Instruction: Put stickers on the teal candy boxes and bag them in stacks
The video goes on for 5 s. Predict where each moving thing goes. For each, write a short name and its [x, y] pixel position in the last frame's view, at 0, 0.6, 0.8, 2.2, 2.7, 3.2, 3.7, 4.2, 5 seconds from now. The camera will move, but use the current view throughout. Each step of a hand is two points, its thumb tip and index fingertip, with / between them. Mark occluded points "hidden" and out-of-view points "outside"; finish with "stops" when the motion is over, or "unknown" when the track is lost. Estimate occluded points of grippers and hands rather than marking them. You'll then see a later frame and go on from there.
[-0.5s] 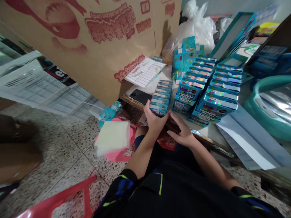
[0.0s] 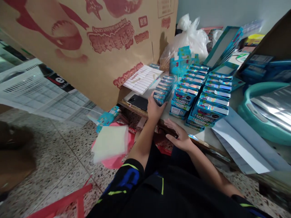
clear plastic bag: hidden hidden hidden [112, 142] [110, 142] [111, 142] [112, 141] [115, 141] [109, 159]
left hand: [166, 102]/[154, 91] [124, 131]/[110, 130] [131, 146]/[124, 145] [123, 149]/[124, 151] [115, 147]/[115, 151] [121, 146]/[121, 150] [113, 146]/[112, 149] [106, 137]/[104, 136] [90, 149]/[87, 150]
right hand: [166, 135]/[167, 119] [167, 135]/[164, 126] [168, 133]/[164, 127] unknown

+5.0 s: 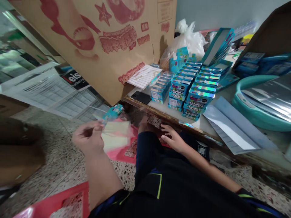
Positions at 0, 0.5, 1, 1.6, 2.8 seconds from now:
clear plastic bag: [114, 136] [125, 139] [142, 128] [136, 118] [144, 134]
left hand: [100, 125]/[96, 128] [105, 130]/[109, 133] [131, 123]/[125, 125] [121, 119]/[115, 124] [136, 125]/[136, 131]
right hand: [161, 137]/[159, 126] [163, 154]/[157, 119] [154, 131]/[157, 133] [153, 137]/[151, 130] [158, 126]/[155, 124]

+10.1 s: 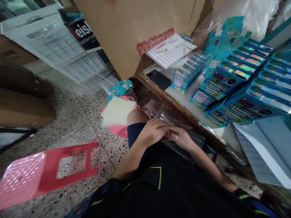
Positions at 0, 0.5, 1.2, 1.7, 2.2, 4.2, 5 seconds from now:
clear plastic bag: [167, 127] [162, 117] [154, 114] [161, 116] [166, 112] [156, 97] [159, 100]
stack of teal candy boxes: [263, 94] [263, 94] [263, 94] [269, 86] [268, 111] [175, 144] [163, 133]
left hand: [167, 130]/[170, 128] [142, 117]/[148, 116] [131, 112]/[135, 111] [137, 112]/[143, 110] [143, 106]/[145, 104] [145, 120]/[157, 105] [151, 114]/[150, 107]
right hand: [166, 133]/[164, 137] [213, 125]/[203, 120] [249, 115]/[218, 112] [263, 110]/[231, 99] [272, 132]/[229, 115] [181, 141]/[168, 139] [175, 134]/[162, 126]

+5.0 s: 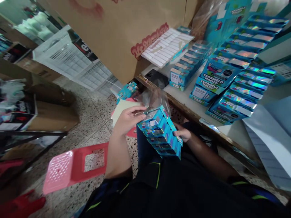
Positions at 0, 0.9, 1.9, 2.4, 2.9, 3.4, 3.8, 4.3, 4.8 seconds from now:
clear plastic bag: [154, 102] [148, 97] [145, 100] [148, 100] [147, 100] [147, 103] [146, 101] [145, 92] [155, 91]
left hand: [147, 116]/[147, 109] [144, 121]/[145, 116] [145, 115]/[145, 117] [143, 118]/[147, 115] [142, 124]/[145, 115] [144, 117]/[147, 114] [145, 110]/[145, 111] [152, 116]/[151, 117] [158, 125]/[163, 126]
right hand: [174, 134]/[162, 126] [169, 131]/[163, 128] [168, 131]/[164, 131] stops

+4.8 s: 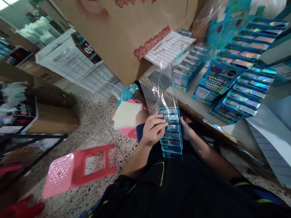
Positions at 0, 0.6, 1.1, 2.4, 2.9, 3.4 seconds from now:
clear plastic bag: [159, 91] [148, 94] [152, 92] [141, 103] stops
stack of teal candy boxes: [166, 134] [164, 135] [162, 135] [153, 135] stops
left hand: [163, 125]/[167, 125] [147, 125]/[137, 110] [150, 124]/[152, 113] [139, 121]/[138, 120] [140, 122]/[139, 123] [141, 127]/[138, 125]

